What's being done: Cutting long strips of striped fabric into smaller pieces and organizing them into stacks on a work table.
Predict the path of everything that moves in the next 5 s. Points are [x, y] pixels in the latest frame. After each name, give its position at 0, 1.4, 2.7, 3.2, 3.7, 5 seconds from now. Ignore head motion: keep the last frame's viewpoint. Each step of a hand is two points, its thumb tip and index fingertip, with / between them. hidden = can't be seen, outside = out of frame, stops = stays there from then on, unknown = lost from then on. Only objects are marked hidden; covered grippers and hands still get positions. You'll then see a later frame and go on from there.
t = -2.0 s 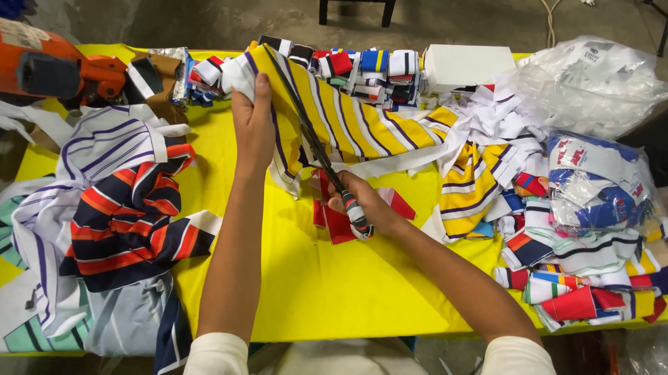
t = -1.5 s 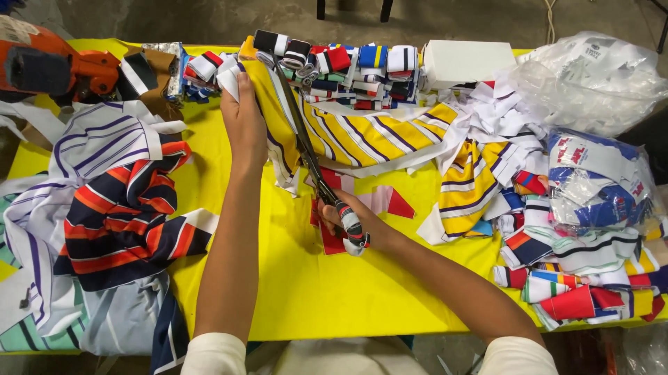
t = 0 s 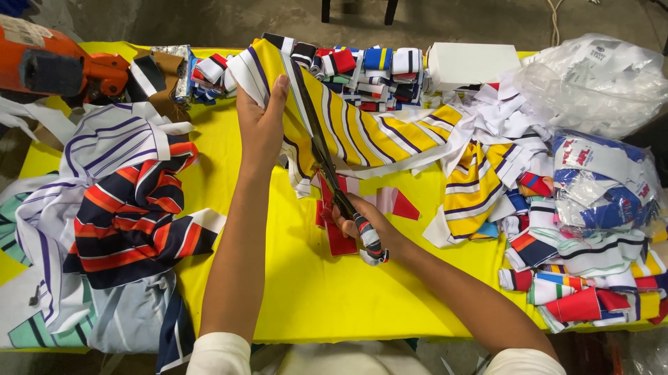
yellow fabric strip with white and purple stripes: [348, 127] [347, 126] [347, 121] [347, 121] [347, 121] [357, 139]
left hand: [282, 80]/[263, 62] [276, 76]/[264, 63] [277, 78]/[262, 65] [274, 77]/[261, 58] [272, 77]/[260, 58] [280, 75]/[283, 69]
right hand: [327, 226]/[333, 227] [336, 221]/[332, 216] [334, 221]/[341, 221] [334, 217]/[335, 218] [333, 218]/[336, 220] [337, 230]/[331, 211]

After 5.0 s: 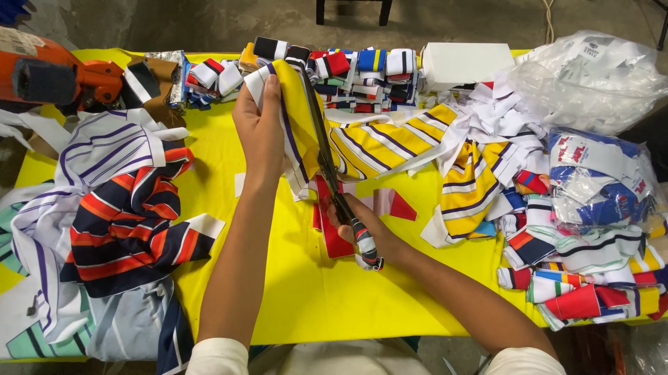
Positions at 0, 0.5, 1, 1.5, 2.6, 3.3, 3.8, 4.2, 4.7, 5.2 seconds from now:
large black scissors with cloth-wrapped handles: [331, 177] [330, 180] [329, 180] [329, 181] [325, 180] [323, 186] [358, 205] stops
yellow fabric strip with white and purple stripes: [351, 142] [348, 139] [344, 134] [345, 133] [341, 132] [343, 138] [346, 150] [345, 149] [344, 148] [349, 147]
left hand: [272, 79]/[276, 73] [256, 82]/[251, 60] [249, 79]/[240, 59] [247, 77]/[243, 57] [241, 77]/[232, 57] [245, 75]/[253, 68] [258, 125]/[240, 141] [260, 110]/[252, 108] [269, 137]/[250, 135] [276, 115]/[265, 110]
right hand: [334, 232]/[327, 214] [345, 234]/[327, 215] [346, 236]/[326, 213] [350, 237]/[323, 211] [330, 229]/[337, 228] [336, 201]/[319, 207] [388, 239]/[392, 215] [399, 230]/[379, 208] [397, 230]/[378, 209] [394, 236]/[386, 212]

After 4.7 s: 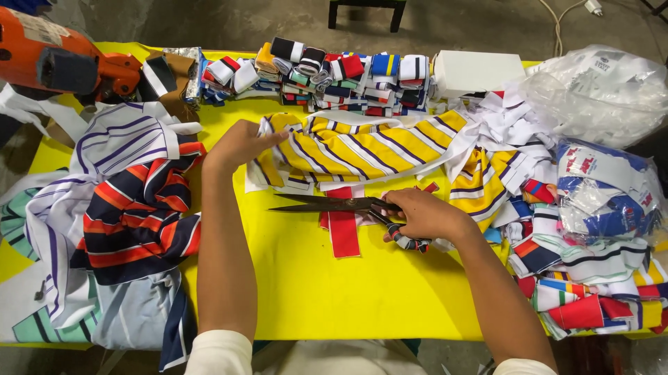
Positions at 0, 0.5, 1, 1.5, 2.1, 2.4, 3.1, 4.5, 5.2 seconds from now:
large black scissors with cloth-wrapped handles: [363, 205] [366, 207] [368, 178] [381, 159] [363, 184] [357, 180] [360, 175] [351, 179] [349, 180]
yellow fabric strip with white and purple stripes: [355, 149] [360, 149] [365, 143] [347, 116] [341, 118] [348, 120] [368, 130] [366, 127] [361, 126]
left hand: [282, 135]/[263, 132] [290, 114]/[278, 109] [293, 105]/[287, 86] [249, 64]/[248, 62] [262, 85]/[243, 69] [296, 94]/[269, 66] [338, 116]/[311, 76] [295, 87]/[267, 62] [290, 87]/[263, 61]
right hand: [405, 232]/[387, 210] [402, 238]/[394, 213] [392, 216]/[385, 213] [401, 194]/[377, 193] [384, 226]/[374, 224] [370, 220]/[363, 216] [360, 216]/[360, 209] [352, 237]/[353, 213] [346, 230]/[348, 217]

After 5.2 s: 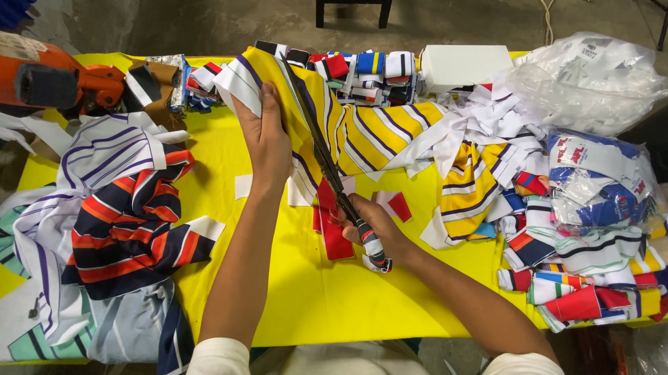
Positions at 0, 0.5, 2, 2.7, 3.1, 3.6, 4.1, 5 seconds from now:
large black scissors with cloth-wrapped handles: [336, 182] [335, 185] [334, 182] [335, 183] [336, 182] [350, 191] [371, 226] [371, 224]
yellow fabric strip with white and purple stripes: [343, 128] [342, 129] [335, 124] [333, 124] [334, 124] [331, 125] [332, 139] [354, 139]
left hand: [268, 93]/[239, 67] [268, 91]/[241, 64] [259, 91]/[239, 65] [254, 90]/[237, 68] [254, 91]/[238, 67] [251, 82]/[230, 63] [259, 79]/[247, 78] [276, 120]/[264, 116]
right hand: [335, 233]/[338, 220] [336, 240]/[341, 225] [336, 222]/[341, 221] [334, 219]/[343, 224] [335, 217]/[343, 223] [351, 234]/[358, 230] [413, 260]/[403, 224] [461, 134]/[456, 131]

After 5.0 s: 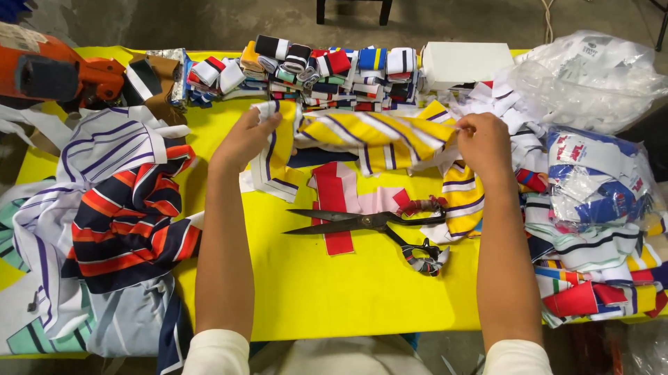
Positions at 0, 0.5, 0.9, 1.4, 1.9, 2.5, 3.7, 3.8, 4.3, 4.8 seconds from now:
large black scissors with cloth-wrapped handles: [372, 221] [372, 221] [371, 222] [372, 222] [376, 230] [393, 218] [351, 189] [351, 187] [346, 181] [331, 183]
yellow fabric strip with white and purple stripes: [355, 135] [356, 125] [359, 139] [361, 137] [361, 139] [354, 130] [355, 128] [355, 127] [359, 132] [342, 130]
left hand: [277, 115]/[266, 111] [285, 106]/[289, 107] [302, 121]/[276, 124] [308, 115]/[289, 120] [288, 114]/[276, 119] [293, 89]/[291, 90] [293, 85]/[286, 74] [296, 87]/[286, 72] [292, 81]/[282, 73] [254, 80]/[246, 62]
right hand: [462, 132]/[457, 128] [448, 120]/[445, 109] [420, 233]/[405, 208] [425, 247]/[409, 219] [409, 259]/[410, 247] [412, 269]/[395, 261] [361, 211]/[355, 225] [360, 207]/[352, 219] [352, 187]/[339, 205] [334, 211]/[336, 217]

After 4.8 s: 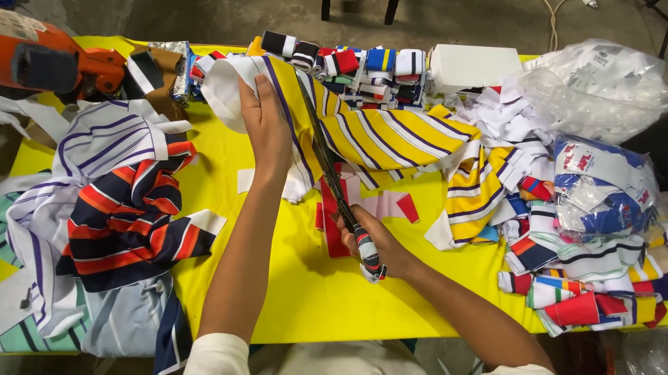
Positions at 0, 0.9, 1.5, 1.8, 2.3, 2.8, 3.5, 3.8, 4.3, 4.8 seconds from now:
large black scissors with cloth-wrapped handles: [334, 184] [341, 182] [340, 186] [341, 183] [341, 183] [341, 184] [352, 182] stops
yellow fabric strip with white and purple stripes: [351, 132] [366, 145] [358, 133] [357, 130] [354, 126] [353, 127] [365, 128] stops
left hand: [262, 78]/[253, 59] [281, 74]/[294, 86] [265, 76]/[274, 67] [256, 75]/[277, 65] [248, 79]/[275, 66] [248, 80]/[273, 68] [281, 90]/[295, 80] [277, 85]/[291, 74] [272, 90]/[288, 77] [277, 92]/[292, 76]
right hand: [338, 214]/[340, 220] [346, 224]/[346, 220] [342, 218]/[340, 217] [340, 239]/[341, 222] [341, 241]/[347, 230] [343, 234]/[348, 231] [342, 235]/[347, 225] [353, 231]/[351, 227] stops

